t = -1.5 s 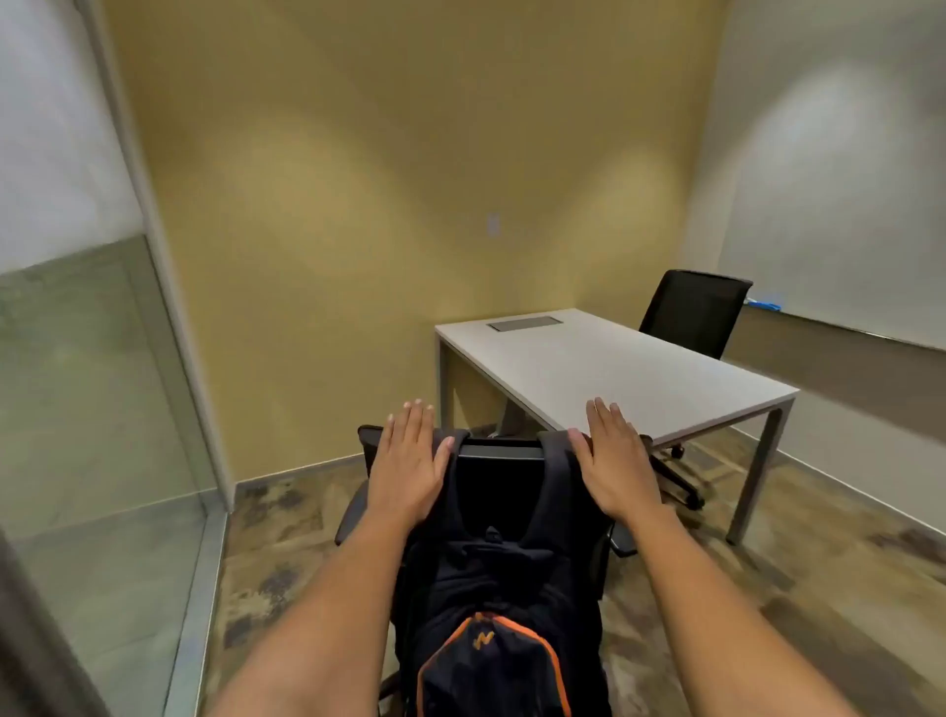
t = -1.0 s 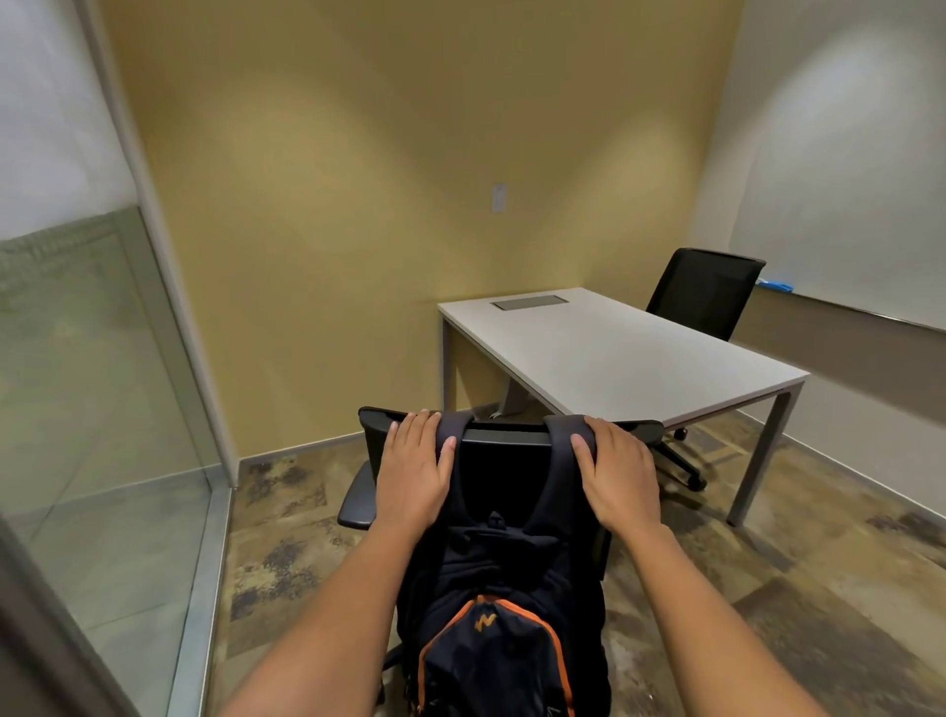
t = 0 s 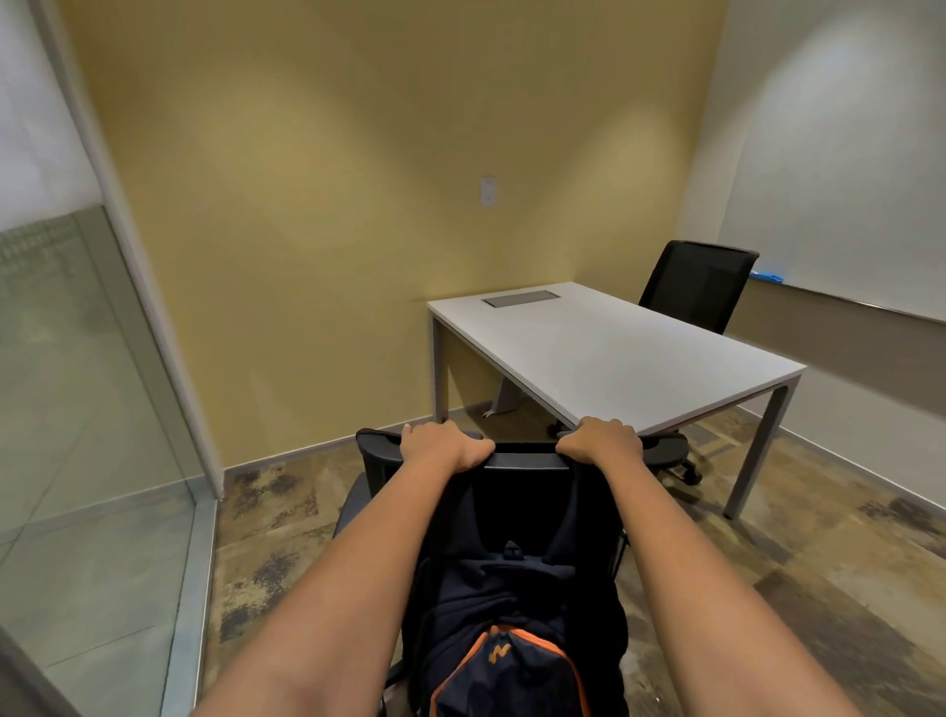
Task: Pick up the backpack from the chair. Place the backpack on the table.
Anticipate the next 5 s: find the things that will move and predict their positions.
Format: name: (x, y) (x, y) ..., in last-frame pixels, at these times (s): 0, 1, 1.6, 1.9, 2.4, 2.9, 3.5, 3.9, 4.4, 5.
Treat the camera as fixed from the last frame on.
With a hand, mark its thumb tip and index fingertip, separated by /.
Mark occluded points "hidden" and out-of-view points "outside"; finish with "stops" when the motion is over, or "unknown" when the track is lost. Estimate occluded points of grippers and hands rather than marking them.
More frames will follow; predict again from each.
black backpack with orange zipper: (511, 648) (536, 645) (477, 664) (442, 662) (356, 697) (201, 650) (185, 453) (217, 395) (250, 366) (262, 308)
left hand: (487, 439)/(448, 430) (449, 434)/(444, 424) (412, 424)/(376, 439) (373, 422)/(353, 443) (305, 442)/(285, 478) (217, 367)/(224, 388) (115, 344)/(127, 360) (190, 297)/(194, 325) (205, 270)/(203, 302) (234, 226)/(225, 251)
right hand: (565, 442)/(586, 432) (708, 464)/(695, 451) (652, 507)/(655, 493) (599, 500)/(602, 490) (370, 518)/(379, 509) (202, 449)/(233, 462) (115, 230)/(140, 238) (213, 220)/(222, 236) (294, 287)/(294, 293) (303, 284)/(306, 284)

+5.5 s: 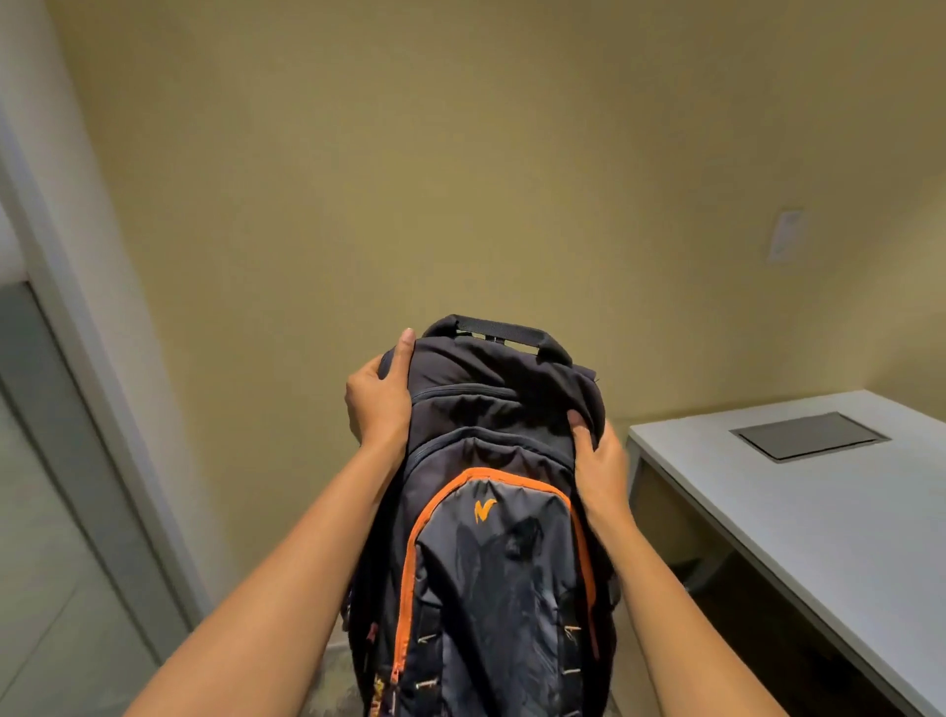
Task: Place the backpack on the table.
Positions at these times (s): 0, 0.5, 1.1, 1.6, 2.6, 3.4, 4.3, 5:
black backpack with orange zipper: (488, 544) (553, 413) (623, 364) (706, 328) (742, 341) (733, 345) stops
left hand: (404, 329)/(408, 386) (487, 305)/(485, 320) (595, 259)/(599, 270) (677, 234)/(678, 252) (696, 279)/(682, 279) (726, 319)/(726, 299) (710, 324)/(719, 297) (705, 336)/(707, 313)
right hand: (574, 412)/(575, 405) (631, 315)/(630, 319) (730, 288)/(736, 298) (804, 251)/(806, 261) (794, 276)/(795, 285) (766, 320)/(804, 309) (751, 337)/(782, 323) (747, 397)/(759, 394)

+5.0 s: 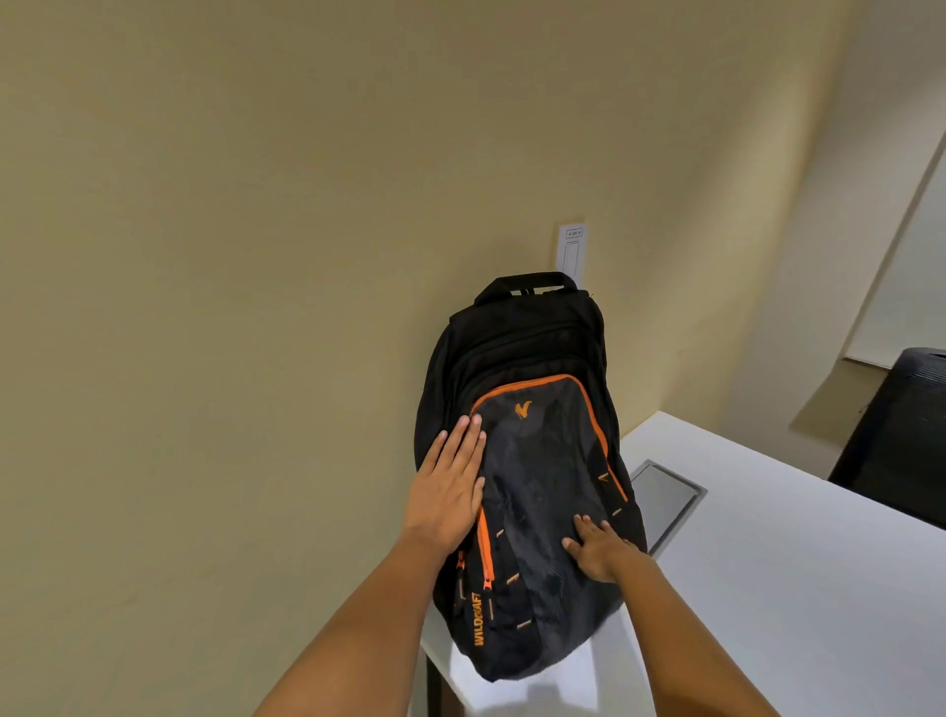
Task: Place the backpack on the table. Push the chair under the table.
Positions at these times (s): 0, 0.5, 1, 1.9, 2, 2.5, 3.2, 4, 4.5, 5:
left hand: (483, 466)/(479, 417) (452, 594)/(454, 532) outside/(447, 704) outside unknown
right hand: (564, 539)/(577, 514) (560, 608)/(602, 558) outside unknown

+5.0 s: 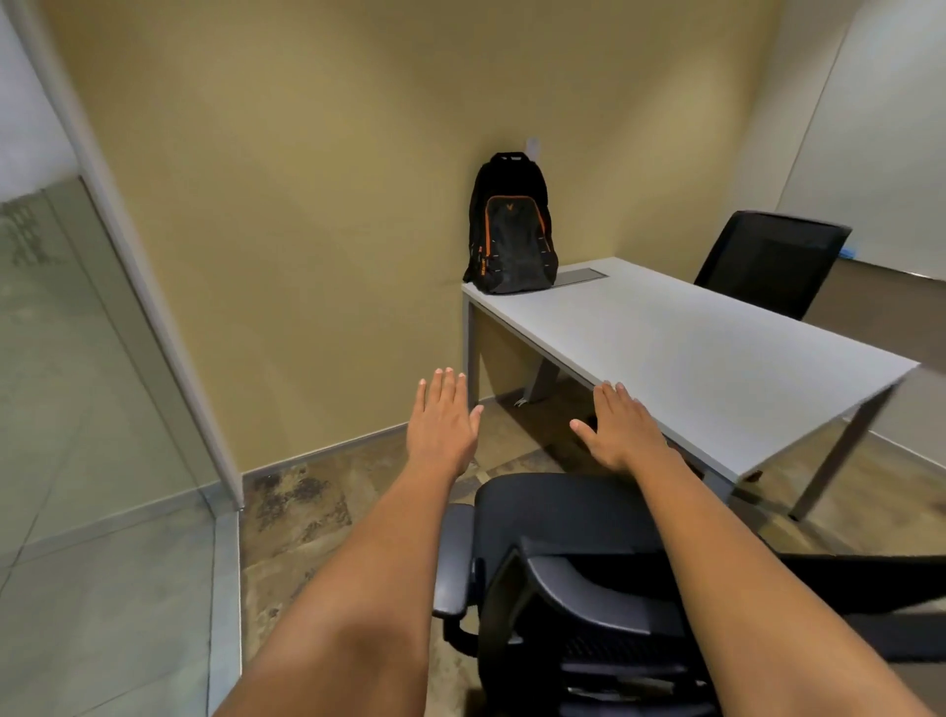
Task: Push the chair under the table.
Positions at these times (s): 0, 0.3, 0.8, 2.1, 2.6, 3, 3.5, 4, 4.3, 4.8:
black wheeled office chair: (606, 599) (606, 599) (606, 599) outside outside (758, 711) (594, 566) (510, 495) (492, 454) (464, 396)
left hand: (478, 400)/(458, 366) (551, 418)/(518, 381) (639, 484)/(592, 439) (710, 594)/(655, 597) (706, 609)/(662, 619) (628, 536)/(608, 564) (505, 437)/(496, 459) (443, 383)/(443, 399) (432, 354)/(429, 376) (417, 315)/(415, 334)
right hand: (575, 417)/(600, 379) (682, 445)/(698, 400) (814, 501)/(825, 453) (919, 587)/(885, 612) (917, 581)/(921, 637) (814, 504)/(850, 562) (671, 428)/(684, 466) (588, 386)/(588, 419) (564, 360)/(567, 389) (532, 325)/(529, 348)

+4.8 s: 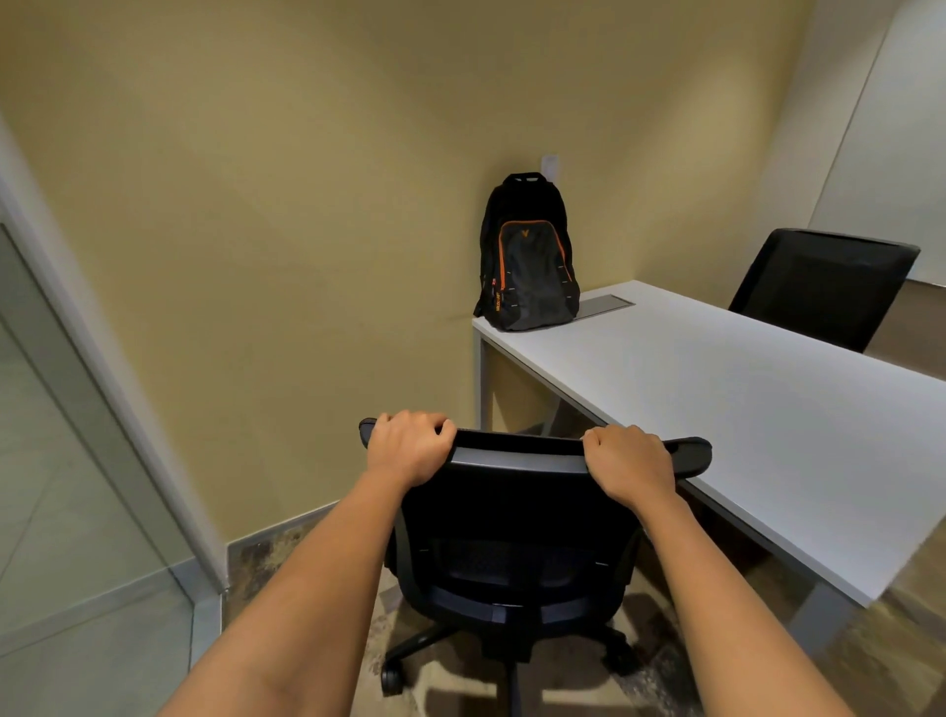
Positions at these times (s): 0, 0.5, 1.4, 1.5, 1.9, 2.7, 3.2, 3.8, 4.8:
black wheeled office chair: (514, 538) (466, 480) (426, 424) (422, 418) (410, 401) (397, 384) (424, 379) (459, 377) (514, 367)
left hand: (441, 415)/(437, 438) (410, 362)/(401, 386) (391, 320)/(399, 333) (390, 315)/(396, 330) (389, 304)/(395, 320) (391, 292)/(402, 307) (415, 291)/(419, 306) (451, 290)/(454, 304) (509, 285)/(494, 297)
right hand: (606, 427)/(604, 461) (529, 387)/(531, 415) (440, 342)/(462, 358) (435, 337)/(456, 354) (424, 323)/(441, 343) (425, 320)/(443, 340) (453, 319)/(461, 344) (498, 319)/(506, 343) (564, 310)/(565, 335)

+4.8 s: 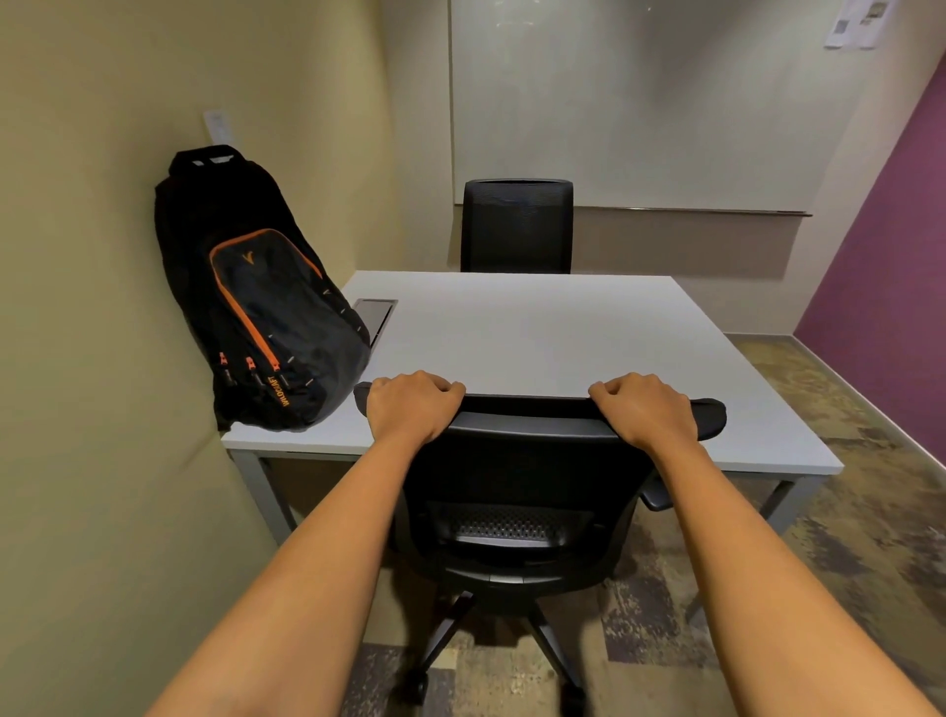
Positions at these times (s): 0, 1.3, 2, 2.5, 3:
black wheeled office chair: (517, 500) (546, 459) (535, 458) (537, 457) (545, 462)
left hand: (448, 378)/(437, 414) (473, 345)/(461, 378) (470, 350)/(463, 383) (468, 351)/(467, 379) (466, 365)/(470, 369)
right hand: (602, 379)/(611, 414) (612, 350)/(627, 382) (618, 351)/(625, 384) (623, 352)/(629, 387) (636, 378)/(624, 361)

